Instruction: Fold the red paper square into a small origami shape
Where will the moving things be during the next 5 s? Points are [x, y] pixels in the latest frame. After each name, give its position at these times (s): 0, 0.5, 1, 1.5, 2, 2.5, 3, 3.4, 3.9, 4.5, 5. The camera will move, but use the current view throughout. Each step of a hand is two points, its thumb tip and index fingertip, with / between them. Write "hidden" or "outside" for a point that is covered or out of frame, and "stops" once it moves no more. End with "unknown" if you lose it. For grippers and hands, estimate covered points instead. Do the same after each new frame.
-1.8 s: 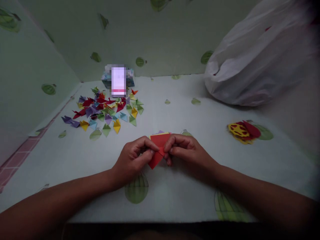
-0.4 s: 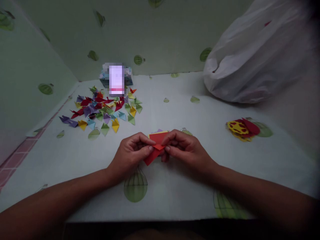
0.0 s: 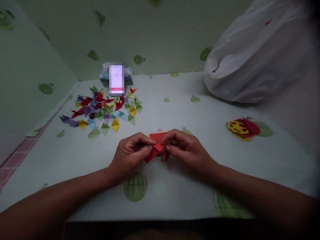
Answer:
folded red origami paper: [154, 153] [154, 153] [154, 153] [152, 154] [152, 151] [154, 156] [154, 155] [155, 156] [156, 160] [155, 156] [161, 150]
left hand: [153, 148]/[154, 146] [153, 148]/[157, 146] [152, 147]/[156, 148] [153, 146]/[156, 146] [153, 143]/[152, 139] [159, 149]/[157, 144] [157, 143]/[154, 155] [159, 148]/[155, 152] [158, 151]/[153, 158] [158, 147]/[150, 154] [158, 151]/[157, 153]
right hand: [164, 148]/[165, 148] [163, 149]/[166, 147] [165, 149]/[164, 149] [168, 150]/[163, 153] [168, 143]/[167, 143] [159, 148]/[169, 160] [160, 147]/[168, 158] [162, 147]/[169, 157] [156, 153]/[166, 159] [160, 146]/[171, 156] [159, 152]/[163, 162]

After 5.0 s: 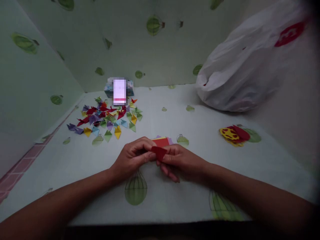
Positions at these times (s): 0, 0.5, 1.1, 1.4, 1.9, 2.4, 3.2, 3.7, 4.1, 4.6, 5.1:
folded red origami paper: [159, 153] [159, 153] [153, 156] [159, 160] [158, 157] [157, 157] [158, 160] [159, 167] [164, 155] [159, 155] [157, 159]
left hand: [156, 155]/[155, 157] [158, 156]/[155, 155] [148, 149]/[150, 148] [151, 152]/[155, 153] [158, 154]/[153, 144] [157, 153]/[153, 143] [160, 154]/[155, 159] [157, 150]/[151, 161] [157, 154]/[156, 145] [157, 153]/[153, 156] [155, 154]/[153, 152]
right hand: [158, 155]/[161, 165] [160, 150]/[165, 155] [165, 156]/[163, 159] [158, 153]/[162, 156] [157, 155]/[162, 158] [158, 155]/[164, 160] [157, 153]/[165, 161] [156, 160]/[162, 166] [161, 146]/[164, 153] [159, 151]/[161, 154] [164, 156]/[161, 158]

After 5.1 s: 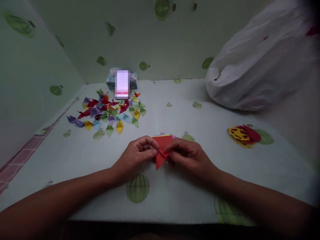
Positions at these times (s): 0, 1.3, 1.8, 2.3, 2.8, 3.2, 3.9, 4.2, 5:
left hand: [160, 152]/[157, 150] [163, 155]/[160, 152] [158, 152]/[157, 150] [159, 152]/[159, 152] [158, 152]/[159, 151] [158, 153]/[160, 151] [163, 155]/[160, 152] [165, 157]/[160, 154] [159, 154]/[159, 152]
right hand: [169, 154]/[166, 156] [163, 157]/[167, 152] [168, 153]/[172, 153] [167, 153]/[169, 151] [170, 151]/[168, 151] [171, 150]/[167, 151] [164, 154]/[166, 152] [164, 157]/[167, 152] [168, 152]/[167, 155]

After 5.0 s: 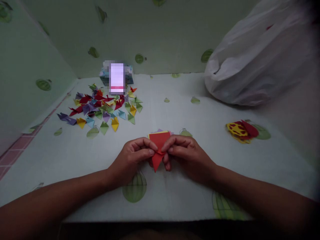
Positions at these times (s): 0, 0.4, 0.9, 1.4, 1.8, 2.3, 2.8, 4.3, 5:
folded red origami paper: [158, 159] [158, 158] [157, 156] [157, 156] [158, 156] [157, 156] [159, 159] [158, 145] [157, 148]
left hand: [156, 152]/[157, 150] [158, 150]/[156, 149] [158, 148]/[156, 146] [159, 149]/[156, 147] [159, 149]/[156, 147] [158, 150]/[153, 148] [159, 152]/[155, 149] [154, 140]/[151, 148] [155, 142]/[151, 152]
right hand: [166, 150]/[165, 153] [166, 149]/[164, 152] [164, 141]/[163, 149] [161, 145]/[167, 156] [161, 145]/[167, 156] [160, 145]/[164, 157] [158, 151]/[162, 157] [167, 135]/[171, 144] [161, 143]/[164, 153]

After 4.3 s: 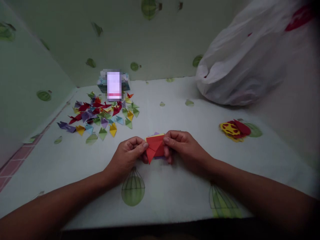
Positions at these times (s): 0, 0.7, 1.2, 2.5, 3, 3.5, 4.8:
folded red origami paper: [154, 148] [153, 150] [153, 151] [155, 165] [156, 164] [153, 167] [153, 161]
left hand: [150, 143]/[147, 151] [150, 145]/[148, 154] [151, 145]/[148, 155] [154, 155]/[154, 161] [155, 155]/[156, 162] [154, 155]/[152, 164] [156, 154]/[152, 162]
right hand: [161, 138]/[166, 146] [156, 145]/[160, 155] [159, 146]/[160, 146] [156, 155]/[161, 158] [160, 155]/[163, 159] [157, 158]/[161, 160] [155, 148]/[163, 160]

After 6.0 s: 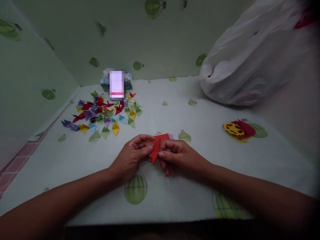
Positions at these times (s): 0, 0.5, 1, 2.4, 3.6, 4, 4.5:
folded red origami paper: [155, 151] [155, 150] [157, 152] [163, 149] [162, 147] stops
left hand: [154, 146]/[153, 140] [154, 146]/[153, 141] [155, 148]/[153, 143] [165, 154]/[161, 151] [154, 150]/[159, 148] [155, 150]/[157, 153] [157, 148]/[156, 149]
right hand: [156, 153]/[160, 158] [156, 153]/[160, 158] [158, 154]/[163, 157] [163, 153]/[161, 152] [163, 153]/[160, 153] [166, 152]/[168, 158] [167, 152]/[168, 158]

